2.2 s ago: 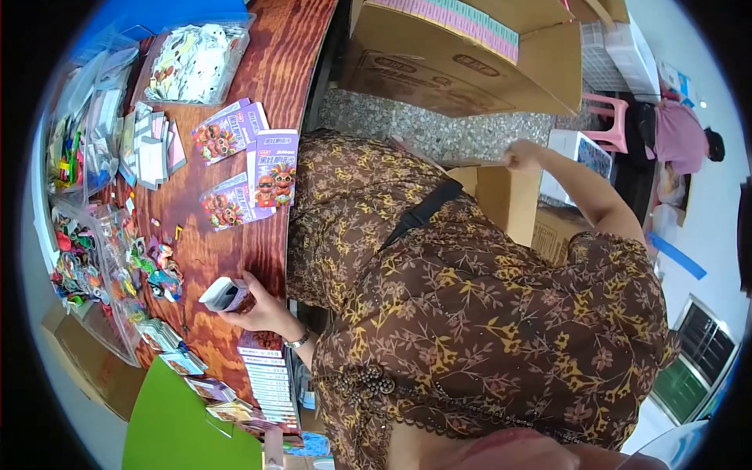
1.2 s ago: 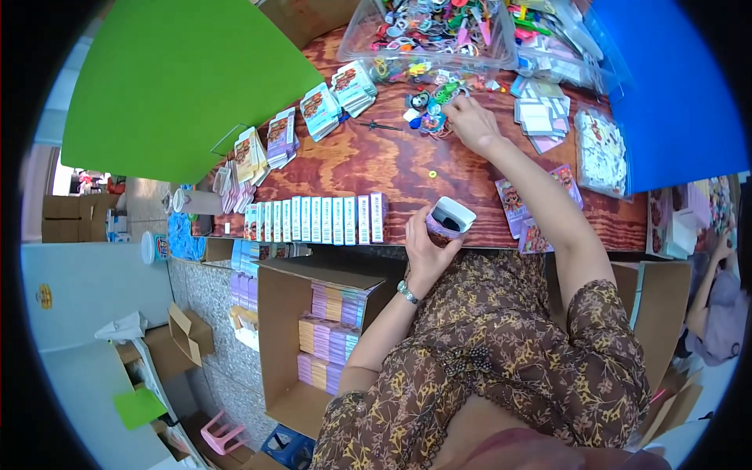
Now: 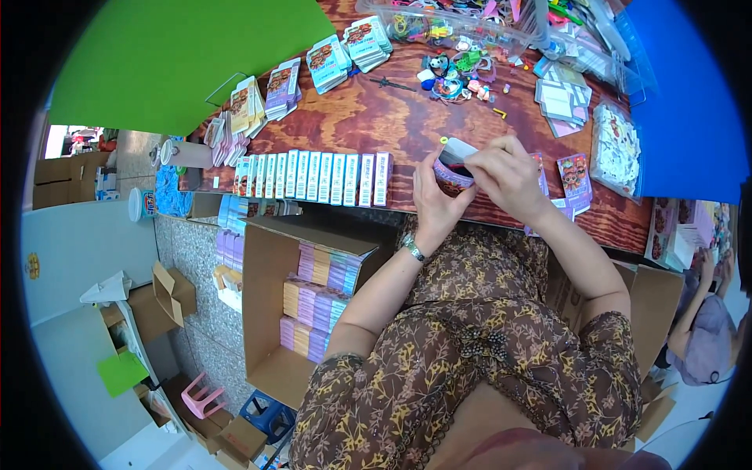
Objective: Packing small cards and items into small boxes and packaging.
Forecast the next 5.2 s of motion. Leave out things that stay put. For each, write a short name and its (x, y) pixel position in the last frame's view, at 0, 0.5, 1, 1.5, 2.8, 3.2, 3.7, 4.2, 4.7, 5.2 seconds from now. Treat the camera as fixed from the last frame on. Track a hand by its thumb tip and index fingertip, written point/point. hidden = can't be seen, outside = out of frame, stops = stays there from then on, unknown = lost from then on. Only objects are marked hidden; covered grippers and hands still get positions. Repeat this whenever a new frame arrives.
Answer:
purple printed small box: (454, 170) (456, 172) (472, 169) (479, 171) (477, 181) (479, 181) (477, 180) (481, 185) (485, 183) (491, 176)
thin red plastic toy: (457, 166) (467, 169) (476, 172) (484, 175) (480, 182) (481, 184) (481, 183) (484, 189) hidden hidden
small white sticker: hidden hidden hidden hidden hidden hidden hidden hidden (631, 155) (505, 171)
left hand: (476, 186)/(439, 152) (473, 190)/(443, 152) (486, 189)/(459, 152) (480, 186)/(461, 148) (485, 192)/(466, 156) (484, 194)/(466, 155) (485, 194)/(466, 155) (487, 200)/(469, 161) (492, 196)/(473, 158) (495, 193)/(477, 153)
right hand: (473, 166)/(474, 156) (476, 192)/(476, 168) (495, 188)/(494, 171) (509, 176)/(505, 161) (610, 149)/(613, 135) (625, 147)/(627, 146) (629, 153)/(634, 141) (611, 156)/(614, 155) (629, 155)/(629, 157) (514, 173)/(519, 167)

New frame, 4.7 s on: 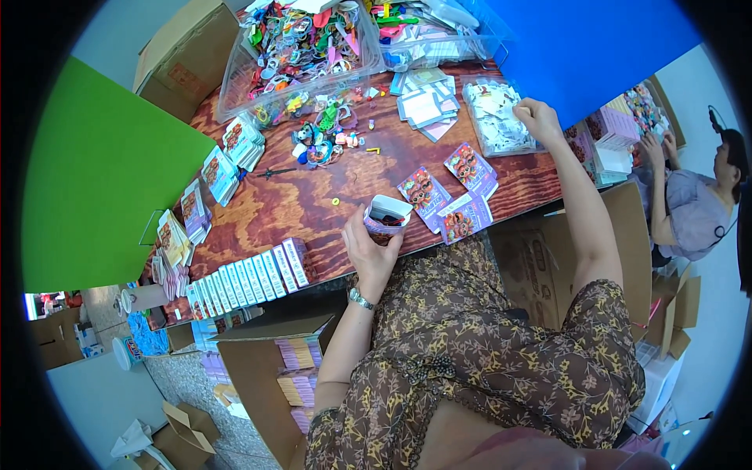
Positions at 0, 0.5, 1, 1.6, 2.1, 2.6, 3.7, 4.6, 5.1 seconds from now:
purple printed small box: (385, 220) (387, 211) (366, 216) (363, 215) (367, 225) (367, 228) (371, 228) (364, 224) (309, 257)
small white sticker: (515, 110) (390, 203) hidden hidden hidden hidden hidden hidden hidden
left hand: (399, 227)/(363, 205) (401, 223)/(365, 199) (395, 219)/(339, 203) (384, 223)/(340, 211) (370, 236)/(360, 223) (370, 235)/(361, 227) (370, 237)/(363, 227) (364, 235)/(359, 222) (310, 249)/(303, 230)
right hand: (512, 112)/(515, 113) (399, 201)/(402, 192) (395, 211)/(382, 198) (386, 217)/(371, 206) (390, 219)/(375, 215) (383, 219)/(376, 215) (394, 225)/(370, 209) (388, 216)/(366, 205) (431, 196)/(408, 169)

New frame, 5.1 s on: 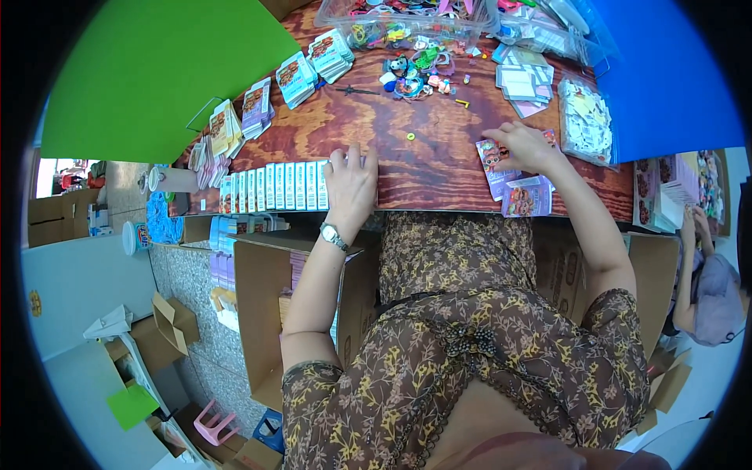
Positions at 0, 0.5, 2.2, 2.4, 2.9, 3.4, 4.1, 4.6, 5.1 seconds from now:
purple printed small box: (498, 166) (473, 139) (437, 159) (437, 166) (434, 168) (440, 167) (433, 164) (428, 168) (412, 163)
gray paper card: hidden hidden (464, 137) (458, 154) (449, 157) (450, 164) hidden hidden hidden
small pink and blue toy figure: (439, 83) (439, 83) (439, 83) (439, 83) (439, 83) (439, 83) (442, 84) (449, 78) (553, 241)
left hand: (368, 174)/(369, 153) (385, 170)/(378, 148) (462, 176)/(426, 155) (456, 177)/(426, 155) (454, 180)/(421, 158) (452, 176)/(426, 151) (447, 181)/(416, 152) (443, 185)/(412, 156) (419, 172)/(382, 142)
right hand: (501, 168)/(489, 134) (485, 117)/(478, 106) (505, 126)/(490, 111) (491, 148)/(468, 138) (487, 146)/(466, 137) (469, 167)/(452, 153) (452, 89)/(449, 78) (445, 75)/(443, 74) (552, 245)/(542, 234)

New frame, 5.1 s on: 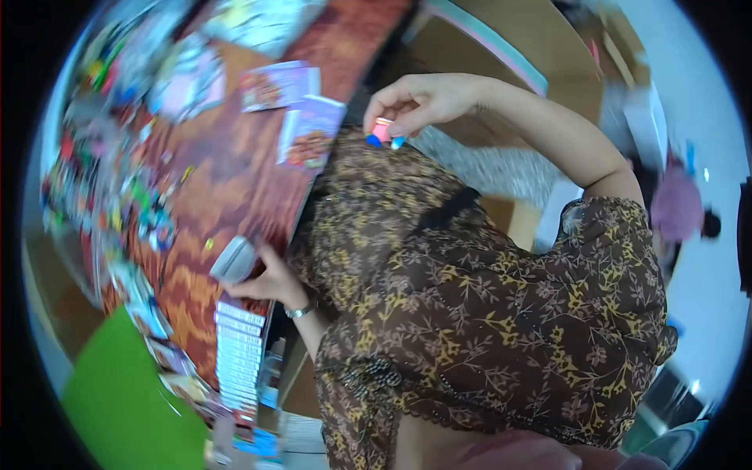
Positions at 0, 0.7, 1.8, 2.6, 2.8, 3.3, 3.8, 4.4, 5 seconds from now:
purple printed small box: (235, 263) (252, 245) (265, 225) (256, 228) (245, 225) (239, 225) (245, 224) stops
small green plastic toy: (150, 178) (150, 178) (180, 160) (186, 173) (187, 185) (213, 248) (211, 253) (217, 261) hidden
purple cord loop with green charm: hidden hidden (200, 170) (237, 169) stops
left hand: (254, 236)/(214, 270) (271, 226)/(231, 250) (280, 220)/(238, 243) (273, 219)/(234, 246) (265, 213)/(232, 243) (260, 210)/(221, 240) (268, 210)/(226, 234) (267, 213)/(222, 241) (269, 219)/(221, 242)
right hand: (384, 138)/(368, 138) (487, 178)/(479, 172) (182, 145)/(182, 144) (188, 154)/(187, 151) (188, 167)/(183, 163) (209, 231)/(203, 224) (237, 227)/(217, 246) (232, 230)/(212, 239) (254, 228)/(229, 225)

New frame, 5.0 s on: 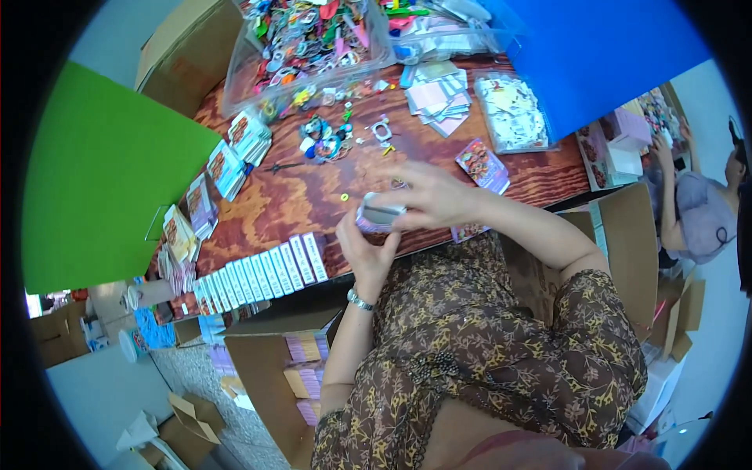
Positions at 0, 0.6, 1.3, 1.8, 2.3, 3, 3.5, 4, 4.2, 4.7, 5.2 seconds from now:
purple printed small box: (378, 216) (377, 219) (379, 221) (382, 221) (385, 220) (389, 217) (391, 214) (399, 205) (403, 202) (380, 208) (389, 217)
small green plastic toy: hidden hidden hidden hidden hidden hidden hidden hidden hidden (374, 213) (389, 221)
small white sticker: hidden hidden hidden hidden hidden (525, 107) (530, 103) (482, 122) (410, 179) hidden hidden
right hand: (398, 223)/(385, 202) (507, 108)/(507, 103) (527, 90)/(530, 88) (501, 108)/(507, 108) (507, 135)/(503, 125) (519, 113)/(521, 105) (521, 109)/(521, 101) (485, 120)/(483, 112) (419, 180)/(411, 168) (409, 206)/(399, 191) (414, 217)/(401, 209)

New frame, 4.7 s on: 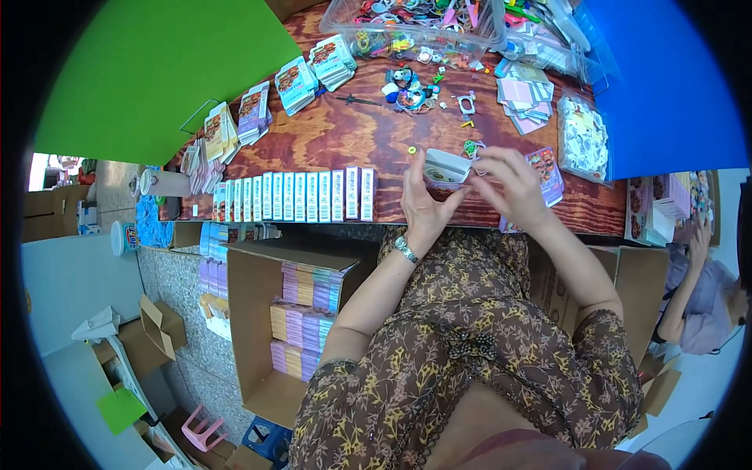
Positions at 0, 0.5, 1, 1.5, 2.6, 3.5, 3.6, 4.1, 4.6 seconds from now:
purple printed small box: (445, 173) (449, 185) (450, 187) (444, 190) (443, 193) (374, 192) (378, 188) (381, 193) (384, 198)
purple printed small box: (510, 222) (510, 222) (510, 222) (510, 222) (510, 222) (510, 222) (510, 222) (510, 222) (521, 211)
small green plastic toy: (437, 175) (448, 188) hidden hidden hidden hidden hidden hidden hidden
left hand: (465, 190)/(420, 152) (449, 203)/(433, 179) (441, 203)/(438, 190) (440, 200)/(428, 189) (441, 202)/(438, 192) (385, 188)/(384, 168) (390, 188)/(385, 168) (417, 195)/(413, 168) (495, 244)/(510, 204)
right hand: (477, 179)/(476, 161) (471, 194)/(464, 181) (465, 184)/(457, 173) (459, 194)/(456, 186) (470, 204)/(449, 189) (532, 119)/(529, 105) (521, 110)/(524, 90) (516, 132)/(518, 115) (523, 220)/(512, 175)

